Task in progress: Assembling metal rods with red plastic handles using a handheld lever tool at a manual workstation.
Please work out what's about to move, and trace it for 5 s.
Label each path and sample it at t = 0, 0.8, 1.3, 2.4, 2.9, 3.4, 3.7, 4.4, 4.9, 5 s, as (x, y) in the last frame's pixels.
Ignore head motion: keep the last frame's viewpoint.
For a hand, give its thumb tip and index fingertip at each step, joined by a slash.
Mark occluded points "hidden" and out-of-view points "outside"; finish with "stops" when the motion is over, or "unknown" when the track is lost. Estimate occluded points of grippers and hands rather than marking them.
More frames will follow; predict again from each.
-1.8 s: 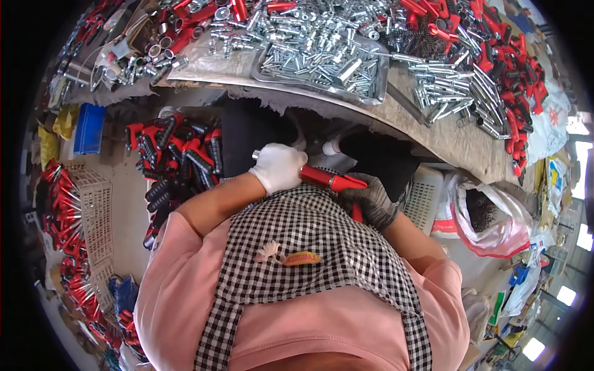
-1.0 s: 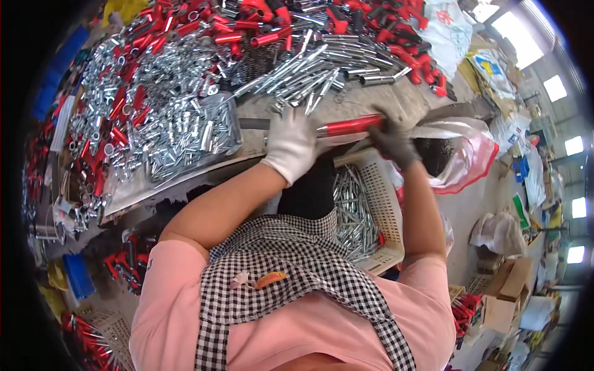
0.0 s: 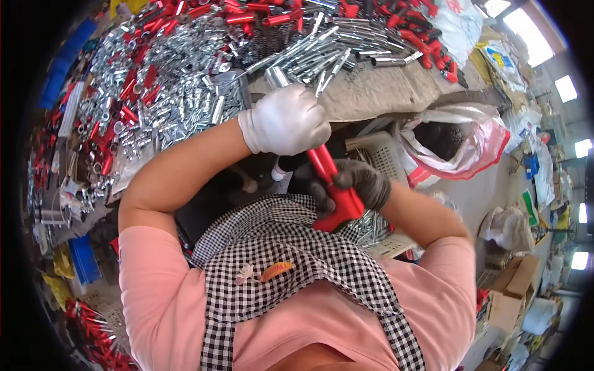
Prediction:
red-handled tool with steel barrel: (318, 156) (270, 200) (249, 181) (234, 185) (246, 201) (243, 187) (251, 202) (228, 185) (177, 193) (177, 198)
left hand: (313, 132)/(317, 126) (262, 172)/(252, 169) (246, 196)/(232, 176) (221, 190)/(216, 188) (228, 221)/(226, 217) (225, 192)/(221, 189) (237, 219)/(233, 214) (209, 183)/(206, 181) (129, 167)/(141, 178) (129, 162)/(137, 185)
right hand: (341, 176)/(297, 177) (268, 247)/(264, 229) (290, 203)/(277, 180) (268, 192)/(253, 174) (274, 193)/(259, 173) (278, 199)/(268, 186) (282, 191)/(262, 178) (256, 199)/(243, 184) (223, 208)/(195, 190) (222, 218)/(192, 190)

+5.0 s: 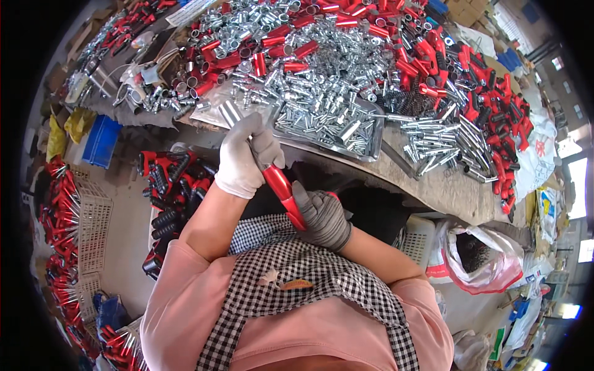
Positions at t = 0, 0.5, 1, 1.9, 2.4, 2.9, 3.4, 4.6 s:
red-handled tool with steel barrel: (275, 178) (268, 203) (263, 196) (251, 179) (267, 182) (297, 199) (301, 204) (295, 200)
stepped metal nozzle: hidden hidden (334, 98) (274, 152) (294, 158) (339, 176) (344, 191) (336, 181)
knurled metal sleeve cap: hidden hidden hidden hidden (306, 113) (319, 181) (324, 192) (318, 186)
left hand: (254, 110)/(247, 138) (288, 213)/(284, 212) (296, 170)/(308, 168) (273, 165)/(283, 159) (288, 183)/(294, 165) (315, 209)/(318, 193) (319, 214)/(321, 199) (310, 213)/(314, 195)
right hand: (293, 218)/(294, 181) (306, 112)/(329, 96) (333, 109)/(330, 98) (245, 40)/(264, 28) (303, 121)/(293, 105) (333, 205)/(304, 148) (331, 212)/(316, 159) (332, 206)/(326, 160)

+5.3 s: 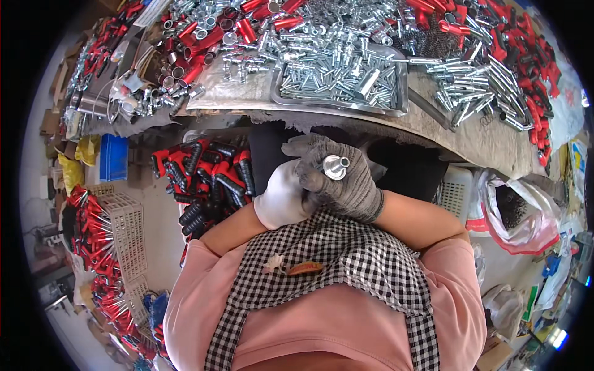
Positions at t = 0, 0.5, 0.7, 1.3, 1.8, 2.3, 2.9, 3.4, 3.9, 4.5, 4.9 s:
red-handled tool with steel barrel: (320, 178) (311, 194) (307, 182) (302, 181) (300, 181) (297, 185) (301, 188) (311, 187) (324, 174) (316, 194) (328, 148)
stepped metal nozzle: (343, 163) (326, 192) (325, 173) (323, 174) (318, 174) (312, 180) (316, 185) (330, 188) (341, 165) hidden hidden
knurled metal sleeve cap: (333, 167) (321, 192) (319, 176) (315, 176) (311, 177) (308, 183) (311, 186) (322, 188) (334, 168) (335, 147) (335, 131)
left hand: (325, 188)/(330, 160) (315, 200)/(322, 173) (323, 194)/(329, 164) (331, 193)/(342, 166) (329, 197)/(335, 162) (328, 201)/(338, 173) (325, 205)/(328, 187) (325, 206)/(331, 176) (349, 177)/(344, 142) (338, 177)/(343, 152) (344, 132)/(342, 127)
right hand: (299, 184)/(297, 168) (307, 220)/(292, 193) (303, 218)/(284, 189) (320, 196)/(295, 137) (308, 202)/(292, 150) (309, 196)/(298, 168) (304, 209)/(307, 172) (321, 226)/(277, 183) (302, 201)/(298, 175) (362, 260)/(295, 198) (332, 180)/(334, 107)

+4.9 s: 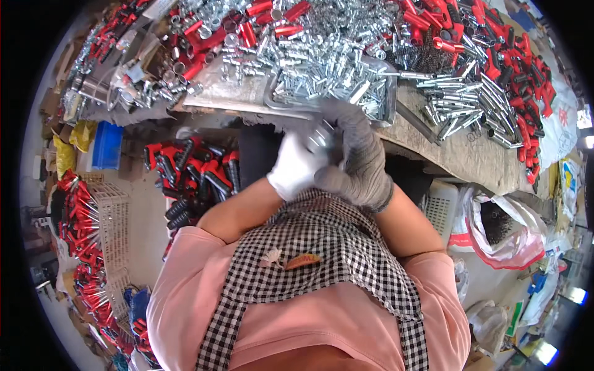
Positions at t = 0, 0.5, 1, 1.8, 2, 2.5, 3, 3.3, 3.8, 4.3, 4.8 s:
red-handled tool with steel barrel: (314, 153) (352, 171) (366, 188) (363, 181) (362, 179) (359, 173) (269, 164) (202, 192) (161, 202) hidden hidden
stepped metal nozzle: hidden hidden hidden hidden hidden hidden (183, 133) (149, 186) hidden hidden hidden
knurled metal sleeve cap: (321, 136) (316, 150) hidden hidden hidden (321, 149) (197, 137) (157, 186) hidden hidden hidden
left hand: (331, 138)/(329, 134) (342, 162)/(349, 162) (364, 169)/(373, 166) (347, 181)/(348, 178) (345, 184)/(346, 184) (305, 132)/(327, 128) (185, 139)/(214, 128) (181, 177)/(186, 180) (166, 201)/(167, 204) (157, 185)/(156, 184) (335, 109)/(327, 83)
right hand: (314, 181)/(322, 113) (369, 191)/(363, 184) (363, 182)/(360, 181) (341, 166)/(345, 158) (322, 160)/(325, 153) (385, 194)/(367, 174) (314, 162)/(291, 172) (232, 189)/(229, 171) (290, 166)/(284, 161) (302, 170)/(300, 163) (399, 91)/(411, 81)

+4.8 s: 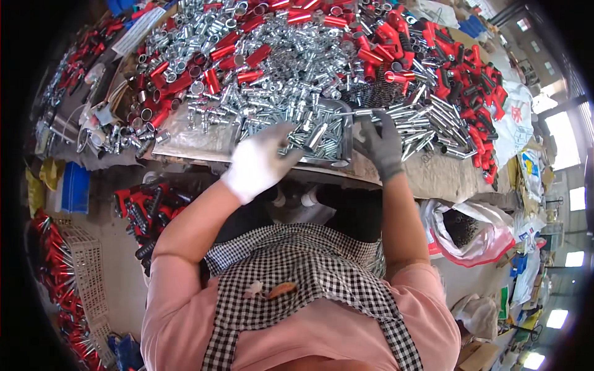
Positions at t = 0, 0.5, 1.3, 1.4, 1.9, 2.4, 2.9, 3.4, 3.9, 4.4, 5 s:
slotted steel tube: (316, 136) (316, 119) (333, 167) (333, 163) (371, 159) (372, 152) (358, 116) (343, 129) (344, 133) (325, 166) (307, 192)
steel piston rod: (365, 112) (366, 121) (332, 187) (334, 186) (377, 184) (373, 174) (347, 157) (348, 158) hidden hidden hidden
small metal fitting: hidden hidden hidden hidden hidden hidden (301, 81) (298, 118) (285, 137) (284, 151) (277, 141)
left hand: (296, 155)/(288, 130) (309, 115)/(308, 108) (326, 178)/(323, 174) (328, 170)/(323, 171) (319, 77)/(320, 74) (304, 46)/(311, 26) (319, 89)/(309, 66) (310, 127)/(307, 119) (307, 137)/(302, 109) (301, 134)/(304, 136) (296, 150)/(293, 141)
right hand: (354, 128)/(364, 115) (359, 120)/(363, 116) (321, 203)/(324, 161) (325, 199)/(330, 163) (365, 188)/(370, 169) (368, 177)/(367, 158) (347, 141)/(339, 134) (328, 154)/(340, 136) (322, 165)/(327, 140) (321, 175)/(325, 154) (314, 179)/(319, 166)

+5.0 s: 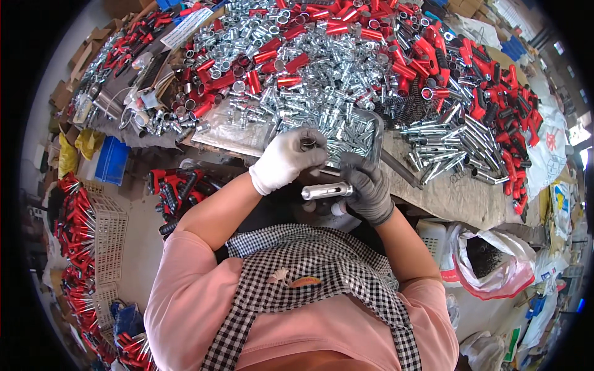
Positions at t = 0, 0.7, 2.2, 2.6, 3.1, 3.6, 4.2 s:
slotted steel tube: (326, 191) (360, 138) (346, 192) (393, 157) (388, 167) (385, 160) (349, 217)
small metal fitting: (307, 143) (295, 126) (328, 186) (384, 138) (381, 156) (374, 145) hidden
wide steel barrel: hidden hidden hidden hidden hidden (376, 107) (318, 209)
left hand: (324, 153)/(323, 145) (304, 137)/(305, 132) (333, 200)/(340, 185) (436, 120)/(433, 100) (457, 105)/(453, 90) (384, 79)/(370, 71) (293, 201)/(301, 193)
right hand: (339, 184)/(344, 171) (350, 155)/(358, 140) (341, 203)/(345, 180) (388, 170)/(392, 161) (382, 172)/(386, 162) (386, 179)/(391, 167) (340, 229)/(347, 211)

